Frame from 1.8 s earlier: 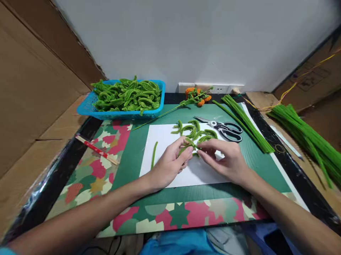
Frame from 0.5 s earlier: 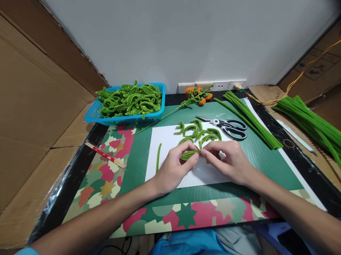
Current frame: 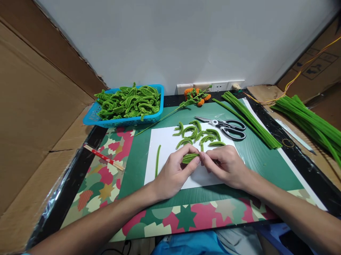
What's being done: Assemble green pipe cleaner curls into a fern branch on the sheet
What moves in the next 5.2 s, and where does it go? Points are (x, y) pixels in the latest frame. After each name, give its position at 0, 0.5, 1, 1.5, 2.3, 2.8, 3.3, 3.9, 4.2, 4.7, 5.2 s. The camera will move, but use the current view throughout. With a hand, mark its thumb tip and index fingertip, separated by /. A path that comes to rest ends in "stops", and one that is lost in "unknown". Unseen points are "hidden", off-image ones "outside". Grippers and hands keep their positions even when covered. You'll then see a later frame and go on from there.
green pipe cleaner leaf curl: (190, 157) (188, 154) (189, 154) (188, 154) (185, 154) (187, 158) (188, 160) (188, 158) (186, 157) (193, 161) (199, 160)
left hand: (202, 158)/(199, 160) (199, 153)/(195, 155) (200, 153)/(195, 156) (198, 153)/(196, 156) (196, 151)/(194, 156) (200, 155)/(196, 159) (201, 157)/(198, 160) (200, 157)/(199, 158) (199, 154)/(196, 159) (202, 162)/(196, 166) (199, 171)/(200, 175)
right hand: (201, 156)/(213, 173) (200, 160)/(208, 172) (200, 161)/(203, 160) (203, 155)/(196, 147) (200, 168)/(191, 144) (206, 154)/(201, 153) (205, 161)/(203, 162) (199, 153)/(204, 161) (207, 158)/(199, 153) (205, 160)/(202, 161) (204, 164)/(211, 173)

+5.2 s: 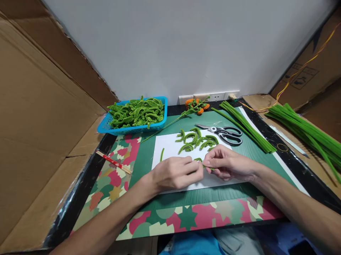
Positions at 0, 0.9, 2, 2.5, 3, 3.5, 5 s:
green pipe cleaner leaf curl: (199, 161) (189, 164) (197, 159) (198, 160) (191, 160) (187, 163) (188, 166)
left hand: (199, 172)/(200, 176) (199, 166)/(200, 167) (197, 152)/(201, 167) (202, 160)/(202, 172) (197, 159)/(200, 159) (203, 162)/(198, 168) (199, 162)/(197, 167)
right hand: (202, 164)/(209, 173) (203, 162)/(213, 170) (203, 157)/(206, 170) (203, 156)/(204, 166) (203, 149)/(205, 159) (204, 160)/(204, 166) (200, 158)/(202, 164)

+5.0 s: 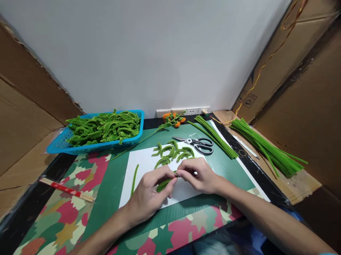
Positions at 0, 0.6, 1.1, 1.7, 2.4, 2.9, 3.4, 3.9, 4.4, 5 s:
green pipe cleaner leaf curl: (164, 184) (173, 176) (162, 178) (165, 181) (170, 174) (168, 176) (164, 175) (169, 173) (174, 170) (160, 177)
left hand: (175, 179)/(174, 184) (176, 168)/(178, 181) (173, 174)/(174, 178) (172, 169)/(173, 183) (168, 179)/(170, 185) (175, 171)/(172, 184) (171, 173)/(173, 174) (170, 173)/(173, 177) (169, 178)/(175, 174) (175, 173)/(175, 180)
right hand: (176, 174)/(179, 180) (179, 168)/(179, 172) (176, 172)/(179, 178) (178, 174)/(179, 179) (170, 170)/(177, 180) (176, 173)/(176, 178) (172, 166)/(181, 177) (177, 171)/(178, 177) (174, 166)/(183, 175) (179, 176)/(180, 181)

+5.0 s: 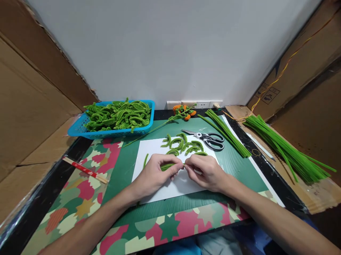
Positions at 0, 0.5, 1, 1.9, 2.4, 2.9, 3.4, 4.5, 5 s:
green pipe cleaner leaf curl: (168, 166) (171, 169) (183, 158) (185, 163) (187, 165) (186, 162) (184, 164) (183, 165) (185, 172)
left hand: (184, 164)/(183, 171) (179, 166)/(185, 165) (180, 160)/(178, 173) (190, 169)/(185, 183) (188, 173)/(180, 185) (186, 168)/(179, 183) (185, 167)/(178, 186) (182, 162)/(179, 179) (187, 169)/(179, 180)
right hand: (187, 167)/(188, 172) (183, 161)/(187, 171) (188, 153)/(190, 161) (187, 160)/(184, 164) (187, 166)/(181, 165) (186, 163)/(180, 157) (189, 162)/(177, 154) (190, 161)/(180, 150) (190, 166)/(177, 159)

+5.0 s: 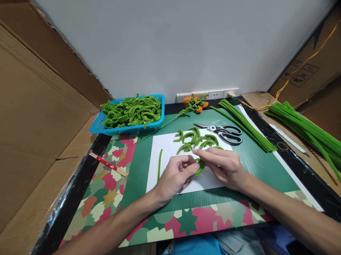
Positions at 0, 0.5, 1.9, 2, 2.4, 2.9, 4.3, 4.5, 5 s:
green pipe cleaner leaf curl: (200, 166) (202, 170) (197, 161) (196, 160) (198, 159) (200, 159) (196, 149) (195, 150) (196, 152)
left hand: (203, 163)/(194, 174) (202, 164)/(196, 171) (198, 162)/(193, 161) (195, 159)/(193, 161) (195, 159)/(193, 153) (197, 160)/(204, 157) (188, 158)/(194, 147) (191, 158)/(192, 152) (191, 160)/(188, 163)
right hand: (205, 160)/(192, 153) (201, 161)/(190, 148) (202, 160)/(192, 156) (203, 160)/(193, 155) (204, 157)/(194, 154) (204, 155)/(198, 154) (204, 152)/(202, 154) (204, 153)/(204, 154) (205, 156)/(212, 165)

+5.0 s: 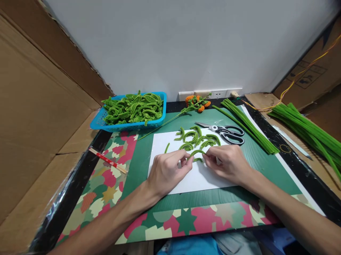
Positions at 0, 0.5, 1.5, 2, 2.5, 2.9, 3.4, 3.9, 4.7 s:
green pipe cleaner leaf curl: (197, 152) (199, 154) (197, 155) (197, 160) (195, 161) (196, 159) (193, 155) stops
short straight green pipe cleaner: (167, 149) (167, 149) (167, 149) (167, 149) (167, 149) (167, 149) (167, 149) (164, 147) (161, 145)
left hand: (191, 159)/(188, 162) (192, 162)/(188, 168) (190, 158)/(193, 156) (194, 166)/(196, 157) (193, 164)/(195, 159) (192, 161)/(194, 161) (193, 157)/(191, 153) (183, 150)/(186, 148) (158, 149)/(158, 150)
right hand: (206, 156)/(213, 165) (207, 160)/(215, 170) (201, 161)/(211, 165) (199, 163)/(208, 163) (200, 165)/(202, 161) (200, 164)/(202, 163) (209, 151)/(220, 161) (251, 115)/(252, 133) (271, 147)/(272, 149)

